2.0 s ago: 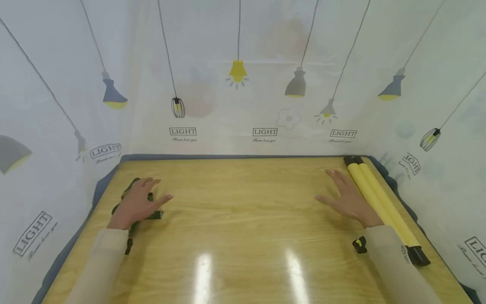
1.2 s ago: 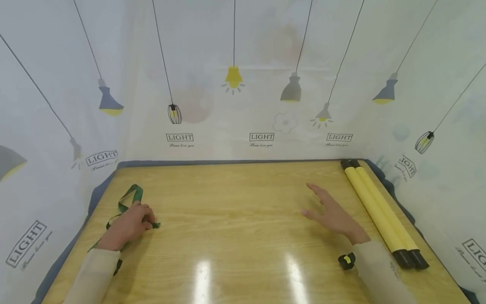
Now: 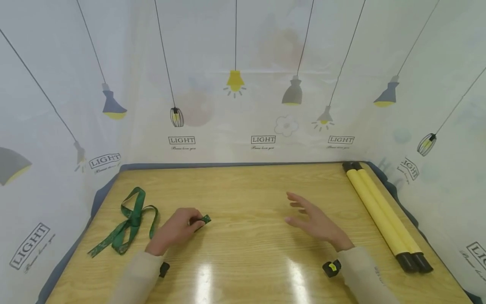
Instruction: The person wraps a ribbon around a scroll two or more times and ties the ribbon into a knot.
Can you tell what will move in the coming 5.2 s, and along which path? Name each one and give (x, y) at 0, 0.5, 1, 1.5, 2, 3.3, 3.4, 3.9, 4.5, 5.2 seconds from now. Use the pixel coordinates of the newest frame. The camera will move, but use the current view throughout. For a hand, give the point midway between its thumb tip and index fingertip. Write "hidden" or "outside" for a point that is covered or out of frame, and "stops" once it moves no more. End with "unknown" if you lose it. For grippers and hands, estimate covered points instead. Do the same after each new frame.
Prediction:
green patterned ribbon: (134, 219) (135, 219) (143, 222) (144, 224) (151, 224) (217, 221) (217, 220) (221, 218) stops
left hand: (207, 221) (234, 223) (250, 229) (252, 230) (240, 229) (197, 227) (194, 227) (188, 222) stops
right hand: (285, 202) (268, 210) (254, 224) (253, 228) (262, 220) (300, 204) (304, 204) (319, 206) (330, 208) (329, 201)

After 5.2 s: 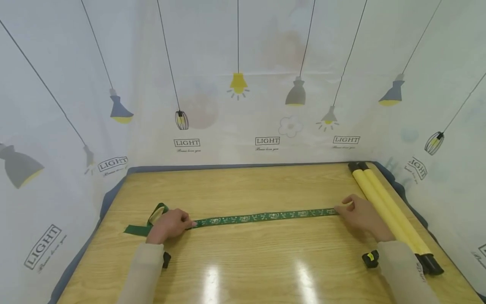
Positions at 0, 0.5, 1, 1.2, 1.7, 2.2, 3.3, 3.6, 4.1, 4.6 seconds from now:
yellow scroll with black ends: (390, 212) (390, 212) (390, 212) (390, 213) (389, 213) (388, 210) (315, 208) (294, 212) (266, 217) (258, 221)
right hand: (335, 202) (352, 187) (369, 190) (375, 195) (371, 203) (371, 201) (305, 197) (284, 200) (258, 208) (250, 212)

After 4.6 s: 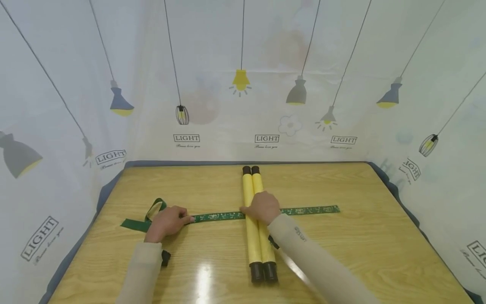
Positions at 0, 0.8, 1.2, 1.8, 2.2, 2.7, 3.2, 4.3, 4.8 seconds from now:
left hand: (192, 218) (192, 218) (192, 218) (192, 217) (192, 219) (181, 225) (164, 219) (109, 218) (152, 205)
right hand: (249, 208) (257, 204) (270, 199) (291, 207) (295, 211) (312, 199) (333, 192) (360, 191) (358, 187)

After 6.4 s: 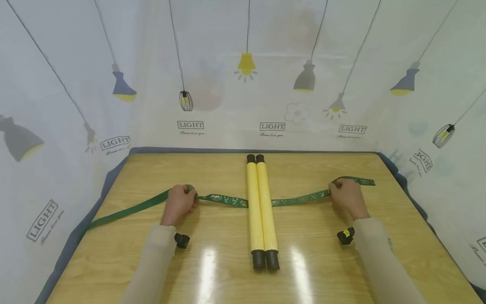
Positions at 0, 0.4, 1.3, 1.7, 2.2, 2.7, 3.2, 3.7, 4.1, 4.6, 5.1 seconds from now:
green patterned ribbon: (238, 203) (240, 201) (244, 198) (243, 196) (241, 197) (248, 194) (249, 191) (251, 191) (252, 189) (260, 181) (260, 182)
left hand: (199, 191) (206, 176) (243, 166) (254, 171) (259, 174) (257, 179) (261, 174) (259, 178) (259, 178) (244, 176) (225, 179)
right hand: (328, 185) (319, 171) (278, 170) (259, 179) (259, 182) (264, 183) (269, 178) (270, 176) (266, 189) (293, 172) (319, 172)

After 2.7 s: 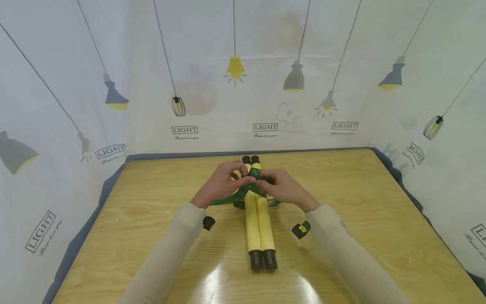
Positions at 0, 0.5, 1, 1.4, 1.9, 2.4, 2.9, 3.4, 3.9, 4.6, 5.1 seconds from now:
green patterned ribbon: (241, 194) (243, 192) (245, 192) (246, 189) (253, 181) (253, 182) (253, 194) (254, 197) stops
left hand: (250, 179) (254, 174) (252, 179) (252, 178) (238, 177) (219, 181) (199, 186) (196, 194) (196, 199) (177, 199) (169, 200)
right hand: (257, 183) (262, 178) (263, 176) (259, 189) (285, 171) (311, 170) (330, 176) (340, 183) (345, 190) (363, 180) (367, 174)

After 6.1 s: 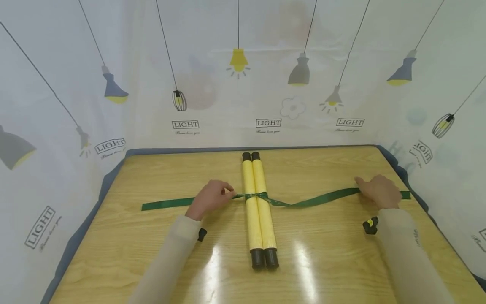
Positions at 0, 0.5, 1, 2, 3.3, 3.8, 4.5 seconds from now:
left hand: (236, 191) (237, 195) (244, 190) (251, 185) (251, 186) (248, 184) (248, 181)
right hand: (356, 186) (367, 191) (360, 180) (308, 157) (244, 159) (248, 160) (251, 176)

